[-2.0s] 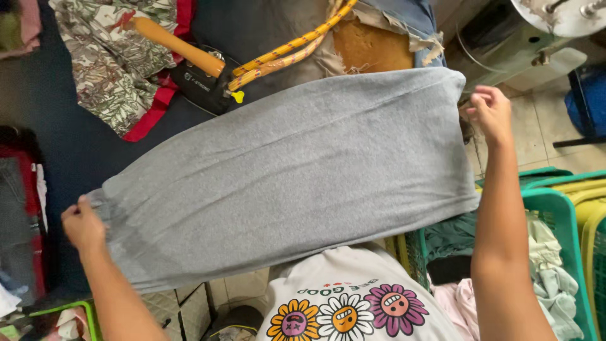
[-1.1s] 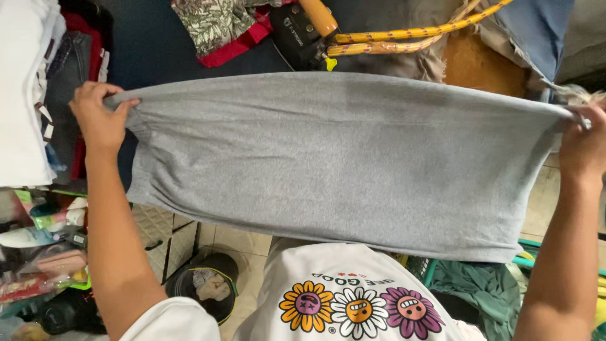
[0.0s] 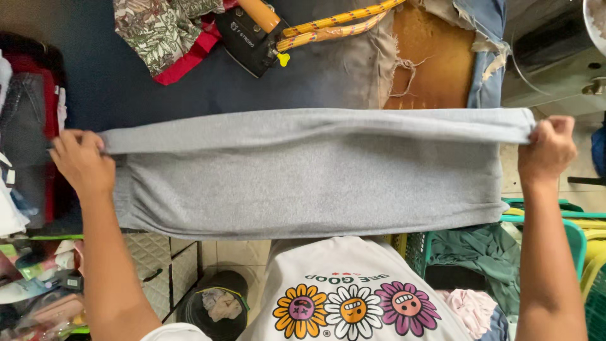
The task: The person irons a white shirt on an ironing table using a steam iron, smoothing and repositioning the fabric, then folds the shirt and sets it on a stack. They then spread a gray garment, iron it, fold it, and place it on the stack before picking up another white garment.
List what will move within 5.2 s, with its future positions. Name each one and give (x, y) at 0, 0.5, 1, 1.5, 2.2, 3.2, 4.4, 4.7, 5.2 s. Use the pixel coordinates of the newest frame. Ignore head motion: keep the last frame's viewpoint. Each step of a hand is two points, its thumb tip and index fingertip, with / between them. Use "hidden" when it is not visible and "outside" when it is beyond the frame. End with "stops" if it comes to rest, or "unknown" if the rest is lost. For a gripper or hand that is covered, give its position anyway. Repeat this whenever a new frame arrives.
gray knit garment: (312, 172) (311, 174) (318, 172) (313, 177) (306, 179) (304, 158) (314, 175) (309, 177) (313, 162)
left hand: (100, 156)/(100, 152) (104, 147)/(108, 132) (115, 168)/(116, 149) (122, 172)/(113, 143) (91, 151)/(89, 166) (112, 189)/(95, 192) (139, 187)/(133, 178) (104, 155)/(105, 148) (105, 120)/(107, 118)
right hand: (535, 139)/(533, 141) (519, 131)/(520, 120) (508, 153)/(517, 151) (517, 159)/(506, 153) (525, 121)/(525, 133) (514, 153)/(513, 153) (507, 160)/(505, 158) (547, 103)/(541, 105) (545, 85)/(545, 81)

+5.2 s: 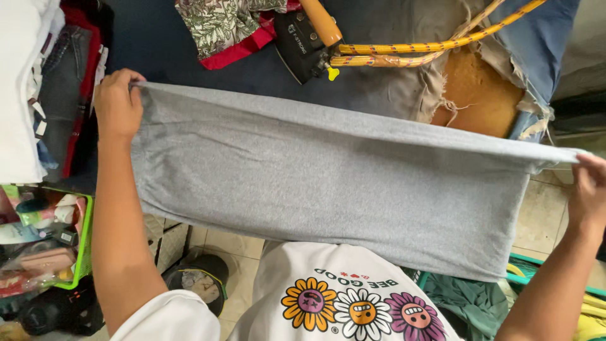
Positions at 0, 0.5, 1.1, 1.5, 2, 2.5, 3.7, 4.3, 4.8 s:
gray knit garment: (331, 180) (334, 187) (326, 187) (322, 185) (329, 182) (325, 185) (324, 172) (309, 166) (309, 166)
black steam iron with wooden handle: (306, 40) (306, 40) (306, 40) (306, 40) (306, 40) (306, 40) (306, 40) (306, 40) (291, 65)
left hand: (137, 90)/(140, 88) (147, 118)/(149, 117) (228, 141)/(224, 136) (201, 130)/(179, 108) (148, 118)/(149, 112) (146, 168)/(118, 154) (133, 147)/(117, 148) (200, 156)/(191, 129) (173, 147)/(166, 119)
right hand: (576, 159)/(577, 156) (526, 215)/(529, 201) (511, 207)/(513, 205) (520, 207)/(543, 197) (522, 244)/(534, 238) (513, 261)/(495, 253) (522, 218)/(548, 219) (370, 51)/outside (309, 63)/(324, 41)

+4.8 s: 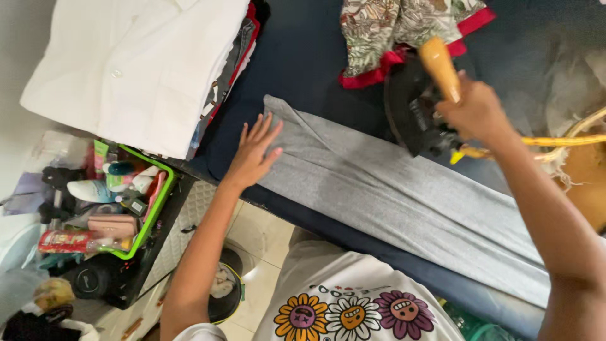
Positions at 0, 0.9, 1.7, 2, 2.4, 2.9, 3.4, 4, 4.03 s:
gray knit garment: (402, 199) (402, 199) (402, 199) (402, 199) (402, 199) (402, 199) (402, 199) (430, 221) (440, 222)
black steam iron with wooden handle: (424, 104) (550, 317) (361, 156) (456, 202) (553, 239) (435, 101) (459, 106) stops
left hand: (281, 150)/(280, 122) (335, 226)/(332, 196) (239, 240)/(232, 226) (303, 158)/(301, 138) (344, 137)/(338, 97) (299, 194)/(279, 165) (468, 225)/(483, 212) (605, 254)/(602, 240) outside
right hand: (438, 107)/(455, 89) outside/(578, 302) (368, 140)/(364, 127) (480, 203)/(484, 188) (572, 243)/(588, 235) (449, 87)/(467, 69) (540, 271)/(578, 274) (584, 292)/(585, 296) (590, 297)/(593, 301)

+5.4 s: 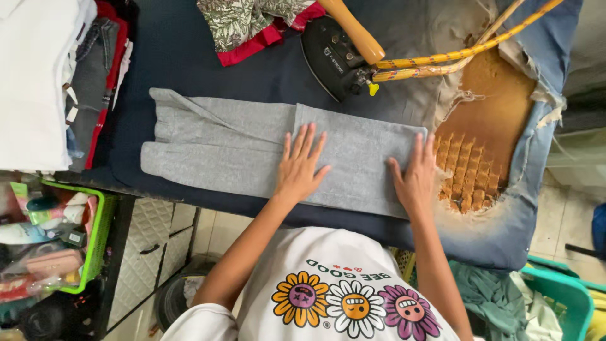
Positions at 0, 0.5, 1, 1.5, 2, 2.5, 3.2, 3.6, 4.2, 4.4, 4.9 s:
gray knit garment: (289, 156) (235, 136) (206, 129) (202, 128) (202, 128) (202, 128) (202, 128) (209, 133) (205, 138) (91, 140) outside
black steam iron with wooden handle: (341, 55) (341, 55) (341, 55) (364, 37) (258, 160) (252, 159) (422, 134) (387, 129) stops
left hand: (331, 165)/(325, 130) (225, 119)/(272, 100) (163, 134)/(161, 112) (281, 171)/(256, 136) (173, 256)/(131, 261) (162, 268)/(126, 270) (181, 245)/(158, 239) (173, 148)/(171, 160) (185, 151)/(171, 141) (104, 163)/(101, 123) outside
right hand: (391, 162)/(422, 138) (291, 180)/(288, 154) (271, 175)/(261, 146) (381, 35)/(395, 25) (285, 140)/(284, 129) (278, 127)/(259, 116) (428, 116)/(447, 107) (258, 132)/(244, 107) (207, 101)/(188, 98) (189, 117)/(167, 102) outside

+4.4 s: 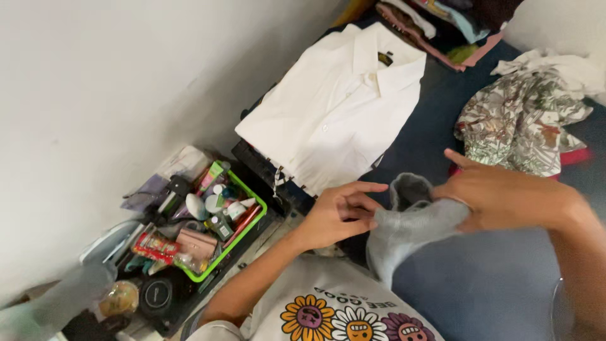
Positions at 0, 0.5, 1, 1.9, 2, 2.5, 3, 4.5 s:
gray knit garment: (412, 223) (404, 112) (329, 120) (335, 115) (337, 115) (330, 114) stops
black steam iron with wooden handle: (580, 315) (580, 315) (580, 315) (580, 315) (580, 315) (580, 315) (587, 339) outside
floral garment with red trim: (521, 123) (521, 123) (521, 123) (521, 123) (521, 123) (526, 139) (481, 222) outside
white tank top: (559, 68) (559, 68) (559, 68) (559, 68) (559, 68) (559, 68) (559, 68) (456, 218)
left hand: (368, 226)/(380, 193) (293, 136)/(309, 109) (293, 109)/(302, 86) (276, 104)/(265, 114) (291, 87)/(282, 84) (339, 108)/(341, 75) (437, 271)/(459, 254) outside
right hand: (464, 233)/(436, 205) (471, 47)/(472, 4) (397, 111)/(409, 78) (330, 82)/(330, 53) (333, 90)/(337, 57) (478, 178)/(488, 171) outside (491, 269)/(487, 252)

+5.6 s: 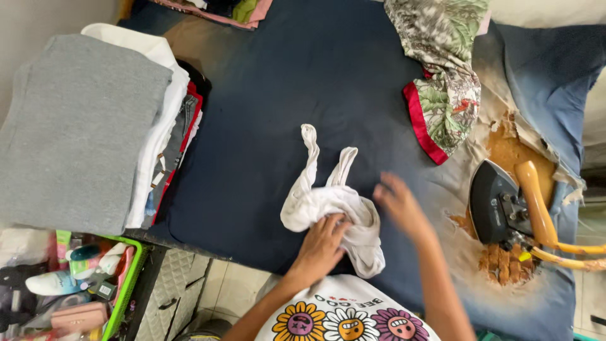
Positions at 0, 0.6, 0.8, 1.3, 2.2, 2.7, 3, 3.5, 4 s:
white tank top: (333, 210) (390, 131) (415, 128) (379, 165) (368, 188) (330, 206) (300, 220) (310, 215) (291, 256)
left hand: (344, 249)/(349, 222) (308, 147)/(320, 134) (304, 151)/(316, 139) (293, 221)/(297, 221) (309, 300)/(314, 293) (329, 254)/(337, 251) (297, 220)/(312, 221) (272, 208)/(290, 206) (260, 238)/(278, 247)
right hand: (377, 190)/(382, 174) (461, 151)/(466, 140) (488, 155)/(488, 151) (339, 236)/(351, 225) (344, 207)/(343, 197) (338, 228)/(336, 216) (335, 227)/(337, 213) (378, 223)/(367, 208) (349, 239)/(345, 230)

